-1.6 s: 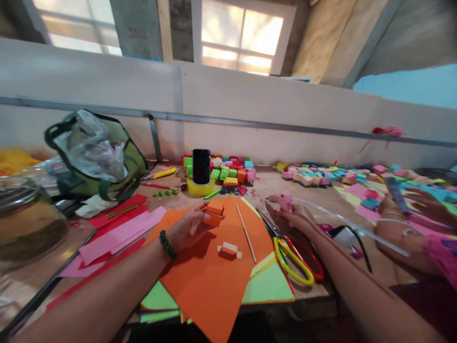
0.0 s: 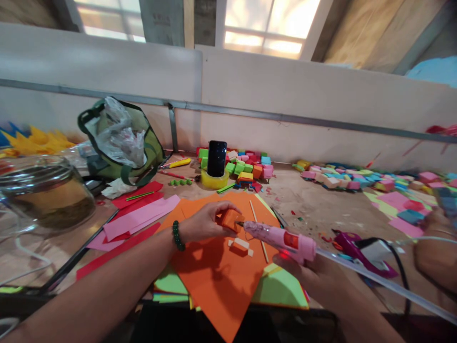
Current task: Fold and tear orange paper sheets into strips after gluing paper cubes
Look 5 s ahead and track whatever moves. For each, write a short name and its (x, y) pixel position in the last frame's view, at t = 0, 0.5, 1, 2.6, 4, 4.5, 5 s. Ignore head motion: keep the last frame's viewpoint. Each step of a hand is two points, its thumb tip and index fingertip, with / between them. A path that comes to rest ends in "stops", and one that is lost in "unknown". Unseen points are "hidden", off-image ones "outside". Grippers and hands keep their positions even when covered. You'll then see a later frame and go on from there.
orange paper cube: (231, 220) (230, 220) (230, 219) (215, 195) (225, 213) (228, 223) (229, 223)
small orange tabbed paper piece: (241, 247) (241, 247) (241, 247) (241, 247) (244, 232) stops
pink hot glue gun: (286, 241) (287, 239) (288, 239) hidden (303, 212) stops
left hand: (239, 238)/(242, 217) (238, 237)/(241, 216) (238, 237)/(241, 216) (224, 203)/(221, 194) (232, 229)/(232, 213) (236, 239)/(238, 221) (237, 240)/(239, 222)
right hand: (274, 247)/(269, 240) (273, 249)/(272, 253) (276, 251)/(271, 248) unknown

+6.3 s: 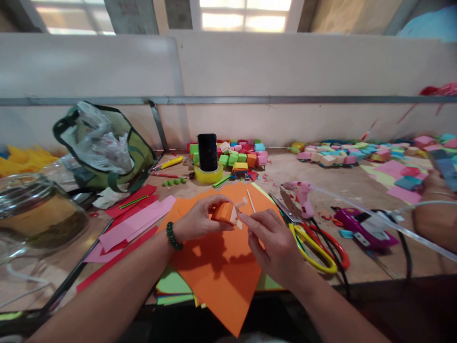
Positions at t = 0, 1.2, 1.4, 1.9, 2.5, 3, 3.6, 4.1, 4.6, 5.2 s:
orange paper cube: (225, 213) (226, 220) (226, 220) (227, 221) (226, 219) (232, 209) (268, 116) (259, 150) (244, 135) hidden
left hand: (234, 228)/(233, 209) (236, 241)/(235, 216) (236, 242)/(235, 216) (236, 243)/(236, 220) (229, 231)/(235, 192) (233, 223)/(232, 183) (216, 192)/(215, 183) (221, 203)/(224, 197) (223, 204)/(226, 199) (212, 195)/(214, 188)
right hand: (253, 231)/(239, 218) (259, 272)/(244, 236) (256, 268)/(243, 236) (259, 267)/(245, 242) (249, 231)/(251, 207) (245, 225)/(253, 199) (263, 133)/(281, 99) (257, 150)/(262, 147) (244, 139)/(249, 136) (209, 135)/(221, 147)

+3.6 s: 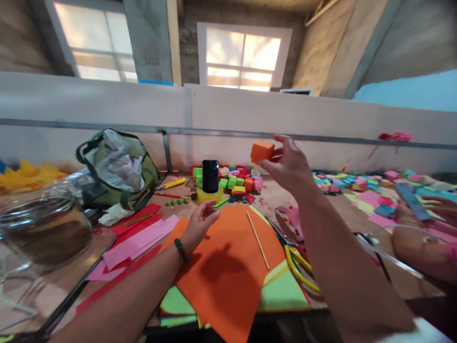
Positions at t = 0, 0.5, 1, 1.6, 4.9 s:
orange paper cube: (262, 152) (255, 176) (242, 163) hidden hidden
left hand: (220, 211)/(218, 204) (223, 222)/(225, 217) (224, 223)/(226, 219) (215, 214)/(216, 209) (229, 235)/(236, 235)
right hand: (259, 165)/(271, 142) (253, 176)/(257, 173) (242, 166)/(245, 163) (216, 163)/(225, 173) (257, 174)/(259, 173)

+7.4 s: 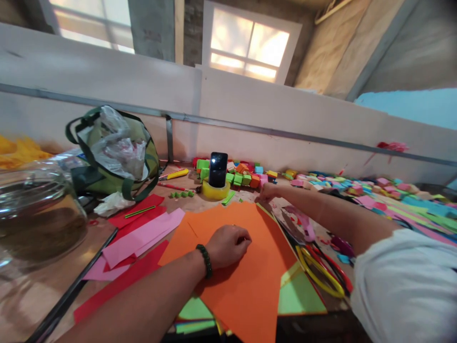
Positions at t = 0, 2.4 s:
left hand: (247, 242)/(253, 246) (277, 249)/(289, 238)

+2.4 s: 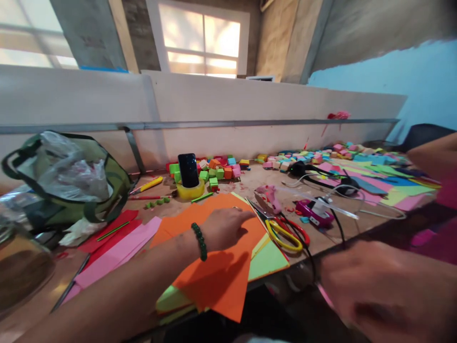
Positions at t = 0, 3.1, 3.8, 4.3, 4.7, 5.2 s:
orange paper sheet: (218, 250) (212, 239) (222, 239) (217, 239) (218, 239) (222, 241)
left hand: (242, 226)/(252, 214) (232, 285)/(227, 257) (185, 304)/(212, 277) (219, 314)/(214, 261) (212, 300)/(217, 268) (170, 256)/(161, 234)

